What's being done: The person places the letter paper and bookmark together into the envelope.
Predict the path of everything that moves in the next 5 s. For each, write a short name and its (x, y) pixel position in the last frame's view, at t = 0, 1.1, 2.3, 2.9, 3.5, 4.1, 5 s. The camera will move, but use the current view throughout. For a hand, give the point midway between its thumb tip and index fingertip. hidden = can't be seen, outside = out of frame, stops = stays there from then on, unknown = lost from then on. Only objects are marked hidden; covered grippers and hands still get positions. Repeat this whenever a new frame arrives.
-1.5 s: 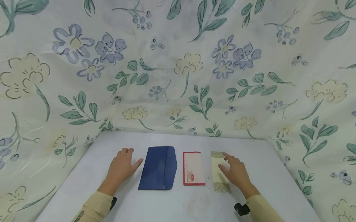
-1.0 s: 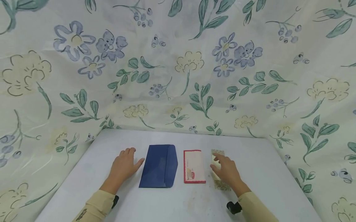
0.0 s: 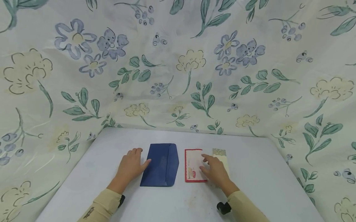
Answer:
left hand: (137, 155) (145, 155) (154, 158) (157, 160) stops
right hand: (191, 161) (182, 162) (181, 161) (181, 160) (181, 161) (176, 161) (169, 161)

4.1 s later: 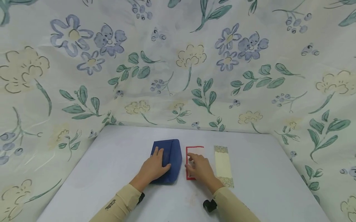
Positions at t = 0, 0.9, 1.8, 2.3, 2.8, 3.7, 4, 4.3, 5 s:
left hand: (157, 156) (159, 157) (166, 162) (166, 162) (163, 163) (160, 165) stops
right hand: (177, 159) (170, 159) stops

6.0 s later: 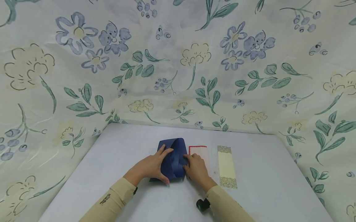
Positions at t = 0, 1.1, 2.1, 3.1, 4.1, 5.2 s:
red-bordered letter paper: (201, 153) (201, 153) (201, 153) (199, 161) stops
right hand: (176, 160) (180, 155) (190, 155) (195, 155) (192, 158) (195, 156)

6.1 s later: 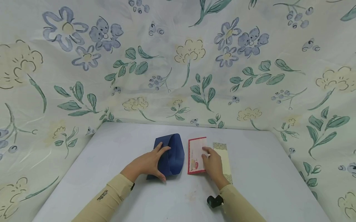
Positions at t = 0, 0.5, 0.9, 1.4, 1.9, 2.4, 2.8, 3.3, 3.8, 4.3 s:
red-bordered letter paper: (197, 155) (198, 155) (198, 153) (198, 151) (197, 151) (195, 150) (194, 150) (190, 150) (187, 151) (184, 152)
right hand: (193, 151) (194, 149) (194, 149) (194, 147) (193, 146) (192, 146) (190, 145) (187, 145) (184, 146) (180, 147)

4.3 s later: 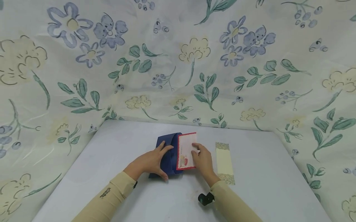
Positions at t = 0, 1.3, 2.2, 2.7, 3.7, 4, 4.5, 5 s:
red-bordered letter paper: (186, 151) (181, 153) (177, 154) (176, 154) (174, 154) stops
right hand: (183, 147) (177, 148) (175, 145) (171, 147) (168, 149) (168, 149) (168, 148) (171, 147)

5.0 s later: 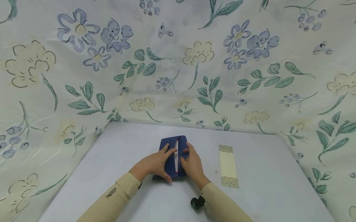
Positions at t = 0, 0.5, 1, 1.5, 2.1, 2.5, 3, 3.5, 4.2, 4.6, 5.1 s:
right hand: (175, 149) (179, 149) (182, 150) (186, 151) (191, 152) (195, 152) (198, 152) (204, 153) (210, 154) (216, 156) (220, 158)

